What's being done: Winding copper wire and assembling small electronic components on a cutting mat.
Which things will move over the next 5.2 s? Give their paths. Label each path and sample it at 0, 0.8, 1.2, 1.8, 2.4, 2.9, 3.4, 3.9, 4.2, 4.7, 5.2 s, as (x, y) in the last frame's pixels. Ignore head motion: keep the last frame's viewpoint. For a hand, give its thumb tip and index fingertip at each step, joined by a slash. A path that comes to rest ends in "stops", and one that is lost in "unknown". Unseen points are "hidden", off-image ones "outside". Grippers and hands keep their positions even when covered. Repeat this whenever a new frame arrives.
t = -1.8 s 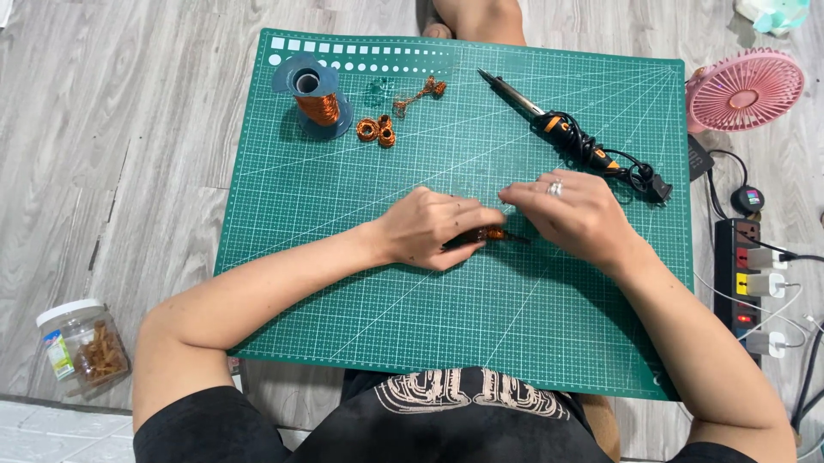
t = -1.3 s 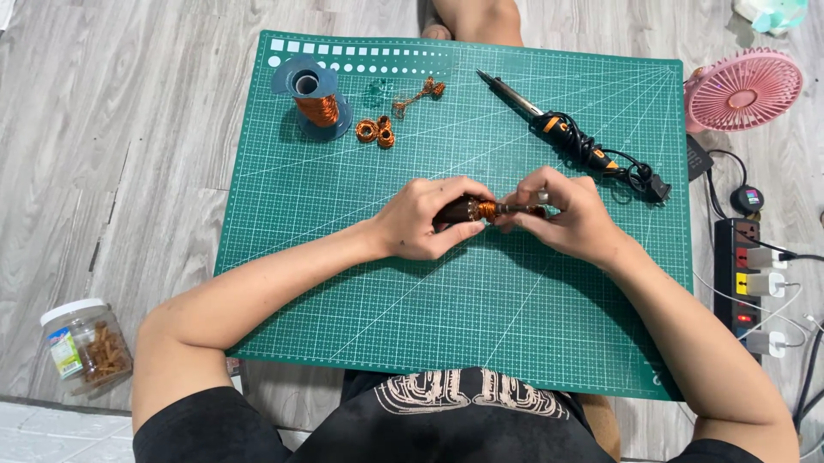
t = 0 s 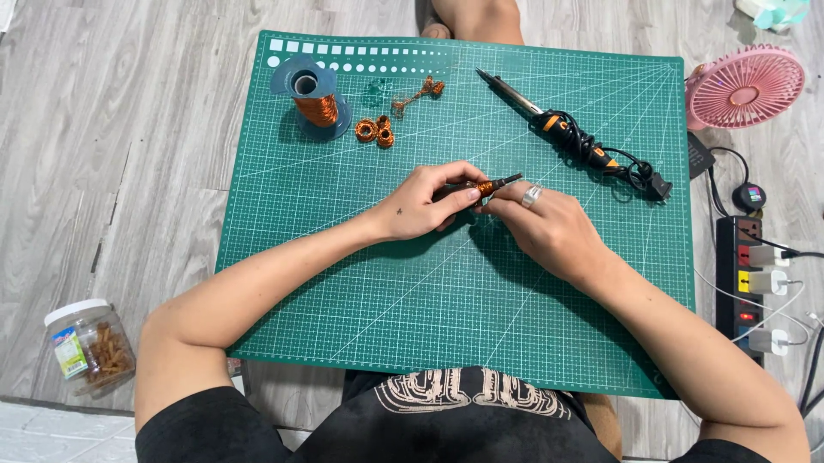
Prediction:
stubby screwdriver wrapped in copper wire: (479, 190) (477, 183) (477, 189) (478, 188) (476, 183) (480, 190) (476, 183) (472, 173) (466, 167) (456, 169) (455, 187)
thin curled copper wire strand: (482, 210) (493, 197) (491, 203) (495, 197) (507, 186) (499, 197) (500, 200) (509, 187) (507, 189) (487, 199) (486, 213)
left hand: (477, 194)/(488, 191) (474, 191)/(487, 182) (479, 197)/(490, 185) (478, 198)/(488, 185) (475, 190)/(488, 181) (480, 198)/(492, 188) (473, 190)/(485, 181) (468, 180)/(482, 169) (460, 172)/(476, 159) (476, 194)/(466, 165) (477, 214)/(472, 184)
right hand: (501, 215)/(487, 206) (503, 207)/(508, 185) (490, 214)/(495, 198) (500, 207)/(500, 204) (510, 192)/(514, 194) (511, 196)/(515, 185) (513, 202)/(515, 176) (516, 194)/(522, 167) (514, 200)/(515, 177) (494, 219)/(491, 201) (496, 212)/(486, 208)

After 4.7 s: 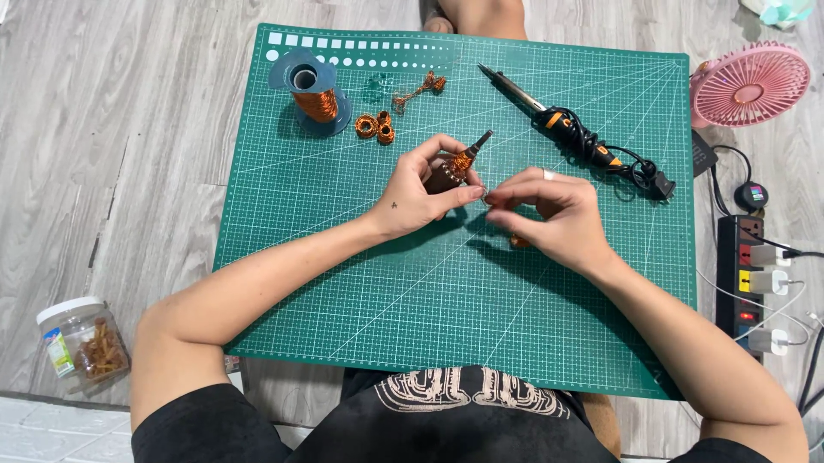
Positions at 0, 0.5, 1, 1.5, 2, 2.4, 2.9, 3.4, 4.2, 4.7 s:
stubby screwdriver wrapped in copper wire: (457, 166) (456, 184) (457, 177) (457, 177) (459, 196) (457, 206) (452, 193) (456, 193) (463, 192) (461, 200)
left hand: (477, 192)/(468, 162) (479, 212)/(474, 181) (476, 198)/(473, 175) (479, 211)/(472, 173) (483, 211)/(476, 188) (485, 219)/(475, 196) (481, 208)/(476, 195) (482, 211)/(477, 203) (483, 212)/(474, 205) (484, 220)/(474, 211)
right hand: (495, 217)/(492, 199) (498, 210)/(487, 206) (502, 210)/(497, 204) (498, 206)/(496, 197) (501, 202)/(487, 185) (511, 192)/(503, 176) (515, 191)/(508, 173) (512, 193)/(509, 181) (510, 202)/(509, 187) (507, 198)/(515, 191)

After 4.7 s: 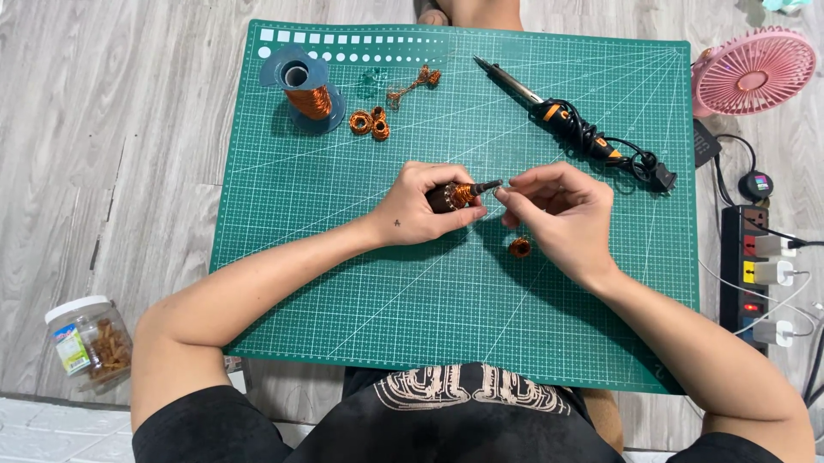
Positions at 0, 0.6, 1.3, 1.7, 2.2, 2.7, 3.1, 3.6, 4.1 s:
stubby screwdriver wrapped in copper wire: (458, 195) (457, 195) (456, 193) (462, 189) (453, 186) (452, 176) (455, 188) (446, 168) (433, 158)
thin curled copper wire strand: (500, 190) (500, 193) (497, 192) (490, 192) (485, 199) (477, 210) (500, 185) (476, 220) (479, 186)
left hand: (482, 216)/(472, 207) (481, 209)/(473, 200) (476, 210)/(473, 202) (478, 207)/(482, 208) (476, 199)/(477, 198) (475, 186)/(470, 179) (475, 200)/(472, 192) (469, 176)/(465, 173) (457, 166)/(453, 167)
right hand: (506, 193)/(514, 186) (502, 197)/(509, 190) (504, 195)/(509, 187) (493, 198)/(502, 192) (492, 210)/(501, 197) (493, 216)/(507, 191) (510, 186)/(532, 158) (496, 225)/(509, 205) (504, 186)/(519, 149)

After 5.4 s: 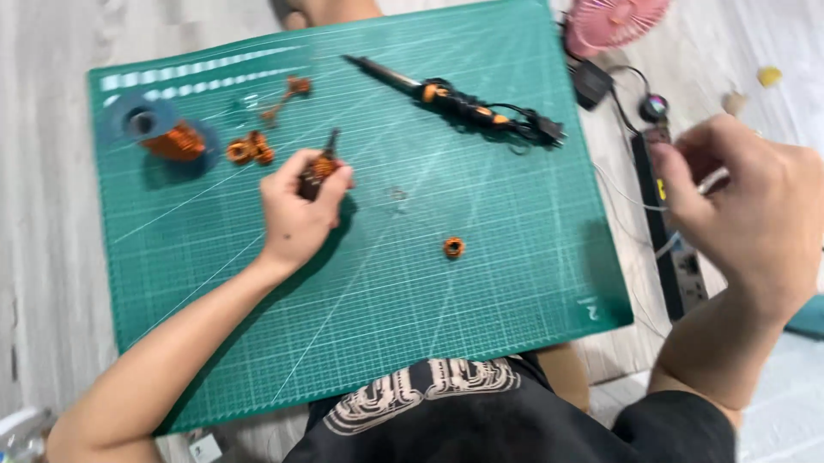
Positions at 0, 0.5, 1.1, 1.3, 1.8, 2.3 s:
stubby screwdriver wrapped in copper wire: (321, 168) (324, 165) (338, 163) stops
black smartphone: hidden (582, 175) (591, 185) (592, 192) (586, 169) (594, 168)
left hand: (346, 171)/(344, 171) (349, 166)/(347, 169) (363, 165)/(361, 166) stops
right hand: (657, 149)/(671, 157) (584, 202)/(611, 181) (575, 201)/(608, 176) (587, 209)/(609, 183) (575, 201)/(615, 172) (571, 183)/(624, 175)

